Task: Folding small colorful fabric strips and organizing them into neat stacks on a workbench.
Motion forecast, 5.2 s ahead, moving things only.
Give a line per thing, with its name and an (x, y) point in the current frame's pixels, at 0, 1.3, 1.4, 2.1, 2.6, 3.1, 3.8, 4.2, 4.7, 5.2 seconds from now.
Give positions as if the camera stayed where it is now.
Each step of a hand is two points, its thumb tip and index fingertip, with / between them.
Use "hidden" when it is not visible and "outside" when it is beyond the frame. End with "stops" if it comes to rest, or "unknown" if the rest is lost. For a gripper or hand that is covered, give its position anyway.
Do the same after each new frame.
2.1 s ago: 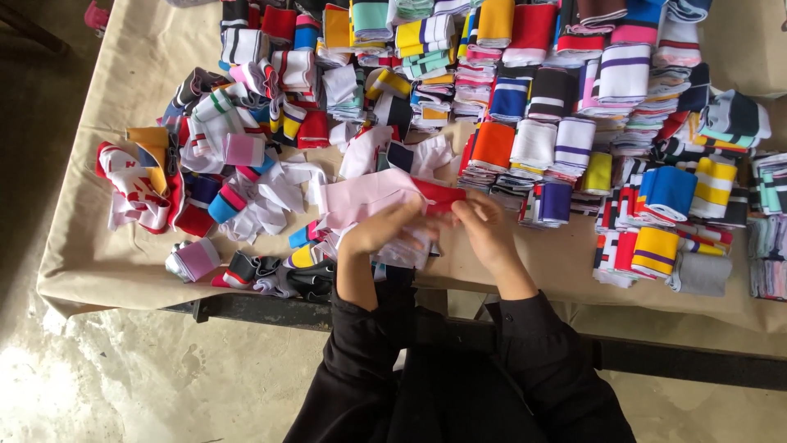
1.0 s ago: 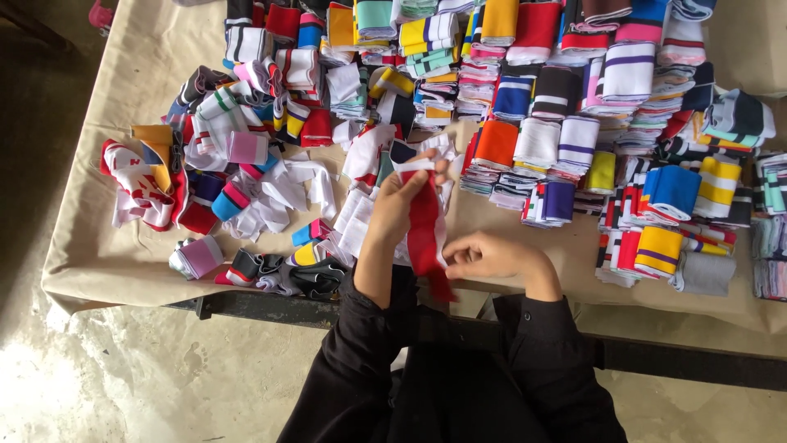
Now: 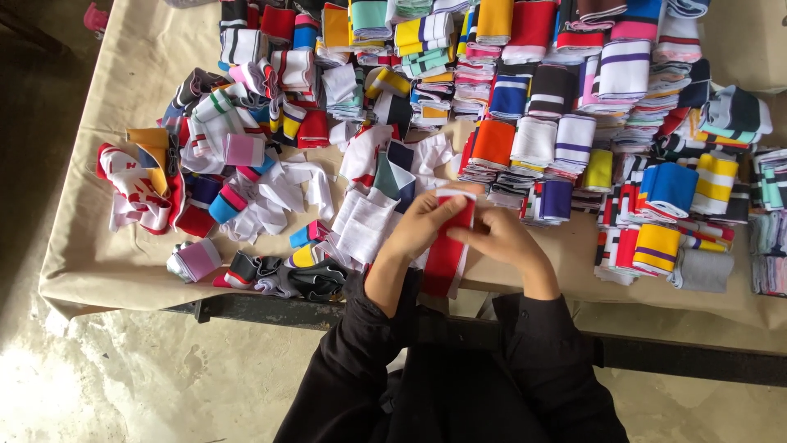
red fabric strip with white backing: (448, 242) (451, 240) (451, 240) (451, 240) (451, 237) (456, 237) (456, 235) (463, 233) (459, 240) (460, 239)
left hand: (465, 198)/(476, 196) (470, 192)/(465, 193) (470, 191)/(466, 192) (466, 193)/(463, 187) (462, 187)/(456, 184) (466, 190)/(462, 188) stops
right hand: (442, 235)/(464, 241) (473, 198)/(480, 201) (476, 197)/(481, 205) (460, 217)/(463, 206) (463, 273)/(459, 270) (460, 263)/(461, 265) (465, 215)/(468, 204) (471, 200)/(472, 196) (489, 197)/(474, 193) (492, 195)/(474, 200)

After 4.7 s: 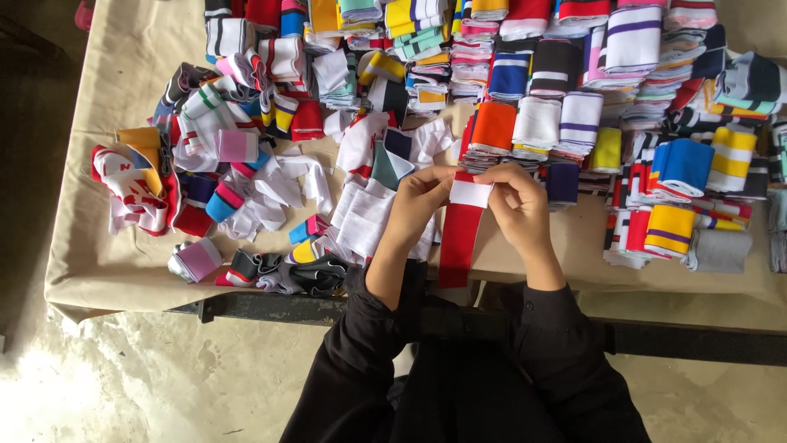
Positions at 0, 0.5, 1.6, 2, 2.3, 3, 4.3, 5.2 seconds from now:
red fabric strip with white backing: (461, 229) (462, 228) (463, 219) (466, 224) (466, 228) (453, 217) (463, 222) (471, 205)
left hand: (461, 177)/(466, 171) (458, 177)/(468, 174) (473, 190)/(470, 178) (466, 186)/(477, 181) (449, 181)/(471, 184) (453, 167)/(466, 168) (464, 187)/(468, 175) (470, 196)/(475, 177)
right hand: (491, 183)/(475, 180) (494, 181)/(475, 188) (476, 189)/(489, 151) (489, 187)/(480, 193) (497, 189)/(476, 195) (468, 190)/(468, 171) (485, 187)/(471, 178) (487, 186)/(478, 183)

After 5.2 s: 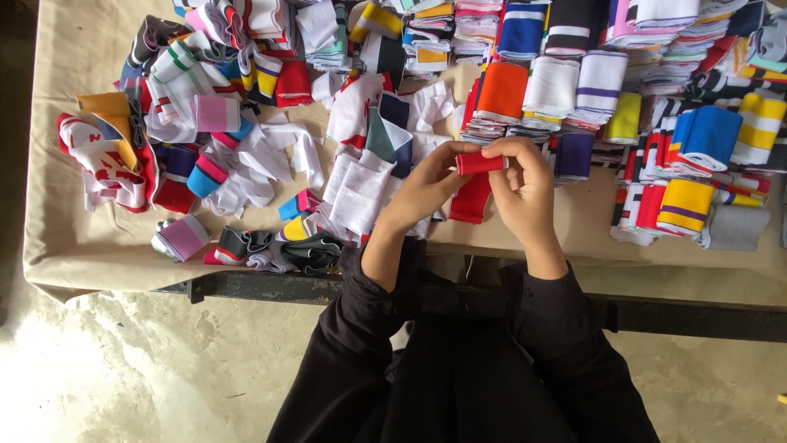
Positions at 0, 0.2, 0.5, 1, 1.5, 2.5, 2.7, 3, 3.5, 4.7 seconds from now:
red fabric strip with white backing: (475, 180) (471, 181) (475, 182) (470, 178) (458, 163) (461, 164) (462, 166) (465, 184) (464, 184) (471, 172)
left hand: (474, 170)/(479, 148) (462, 151)/(476, 152) (471, 153)/(474, 157) (463, 158)/(474, 151) (449, 149)/(461, 136) (453, 148)/(462, 141) (456, 154)/(462, 142) (469, 156)/(494, 138) (471, 157)/(479, 161) (487, 171)/(476, 157)
right hand: (493, 159)/(483, 155) (493, 158)/(482, 155) (491, 156)/(479, 159) (495, 161)/(478, 164) (466, 178)/(474, 133) (469, 162)/(480, 157) (480, 156)/(486, 160) (481, 176)/(489, 179) (481, 168)/(480, 175) (488, 154)/(490, 156)

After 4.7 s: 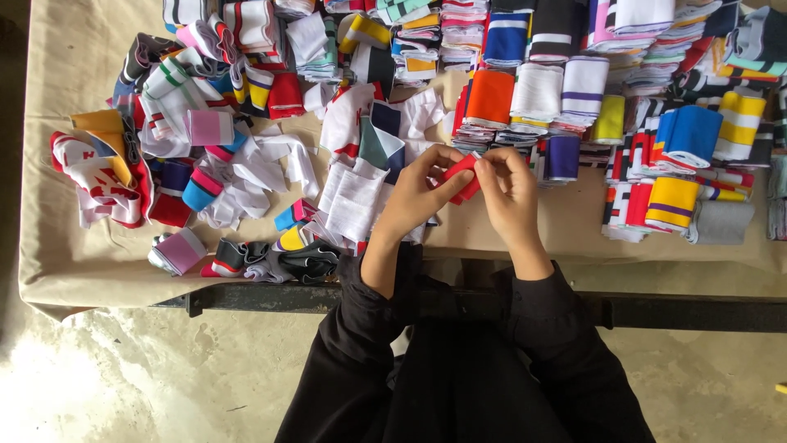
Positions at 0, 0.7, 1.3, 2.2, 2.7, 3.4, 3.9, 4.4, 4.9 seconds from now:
red fabric strip with white backing: (462, 178) (456, 171) (454, 167) (463, 178) (457, 175) (456, 169) (460, 167) (468, 161) (567, 77)
left hand: (477, 177)/(466, 164) (463, 161)/(466, 153) (465, 161)/(464, 149) (457, 159)/(464, 155) (463, 154)/(462, 152) (427, 143)/(443, 135) (456, 161)/(445, 127) (459, 159)/(447, 127) (430, 150)/(432, 124)
right hand: (478, 160)/(480, 162) (470, 165)/(480, 146) (467, 169)/(475, 133) (487, 168)/(475, 156) (486, 175)/(466, 158) (473, 165)/(469, 160) (471, 166)/(471, 153) (475, 167)/(479, 154) (578, 88)/(586, 86)

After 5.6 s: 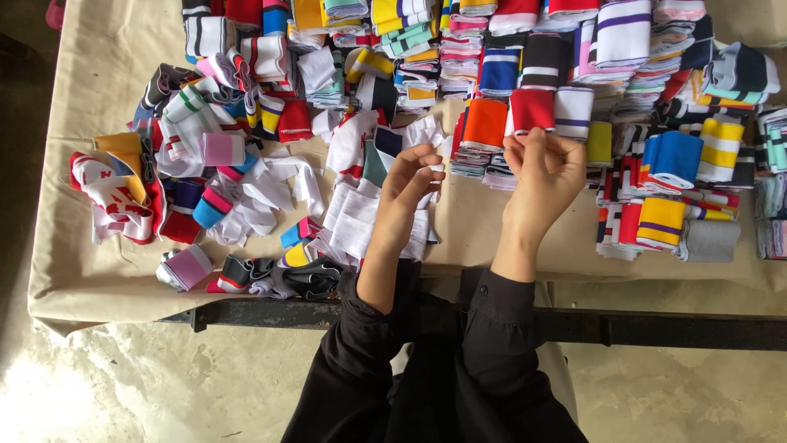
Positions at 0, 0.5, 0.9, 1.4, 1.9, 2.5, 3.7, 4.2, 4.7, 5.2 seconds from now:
navy fabric strip with white backing: (388, 148) (388, 148) (388, 148) (388, 148) (388, 148) (388, 148) (388, 148) (388, 148) (392, 173) (423, 188)
left hand: (429, 172)/(429, 146) (428, 171)/(428, 145) (428, 173)/(429, 147) (429, 172)/(429, 146) (428, 172)/(428, 146) (427, 172)/(427, 146) (351, 166)/(335, 155) (387, 181)/(363, 162) (406, 183)/(390, 177) (440, 192)/(429, 181)
right hand: (536, 127)/(541, 134) (503, 131)/(550, 108) (507, 121)/(553, 100) (520, 117)/(545, 113) (522, 115)/(542, 113) (508, 110)/(545, 109) (462, 189)/(445, 178) (452, 192)/(435, 185) (449, 195)/(432, 189) (416, 209)/(427, 215)

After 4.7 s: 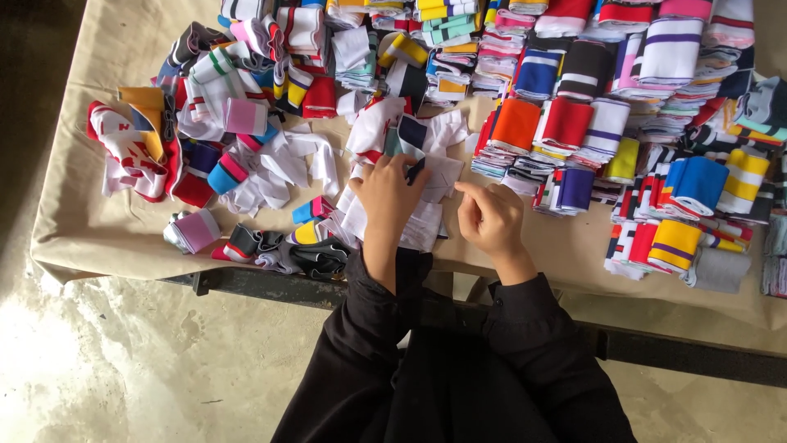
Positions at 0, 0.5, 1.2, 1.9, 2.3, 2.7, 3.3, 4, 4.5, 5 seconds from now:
navy fabric strip with white backing: (414, 162) (447, 180) (475, 191) (428, 209) (478, 208) (455, 200) (463, 217) (490, 236) stops
left hand: (427, 174)/(411, 166) (465, 186)/(455, 174) (440, 166)/(458, 200) (370, 145)/(388, 130) (465, 199)/(471, 191) (455, 172)/(454, 160) (449, 165)/(475, 160) (511, 230)/(509, 234) (510, 262)/(501, 252) (475, 206)/(485, 204)
right hand: (471, 191)/(456, 182) (435, 201)/(446, 209) (469, 187)/(455, 189) (487, 200)/(478, 192) (486, 202)/(474, 192) (464, 200)/(458, 201) (466, 275)/(478, 287) (512, 264)/(519, 241) (520, 246)/(530, 255) (530, 246)/(528, 243)

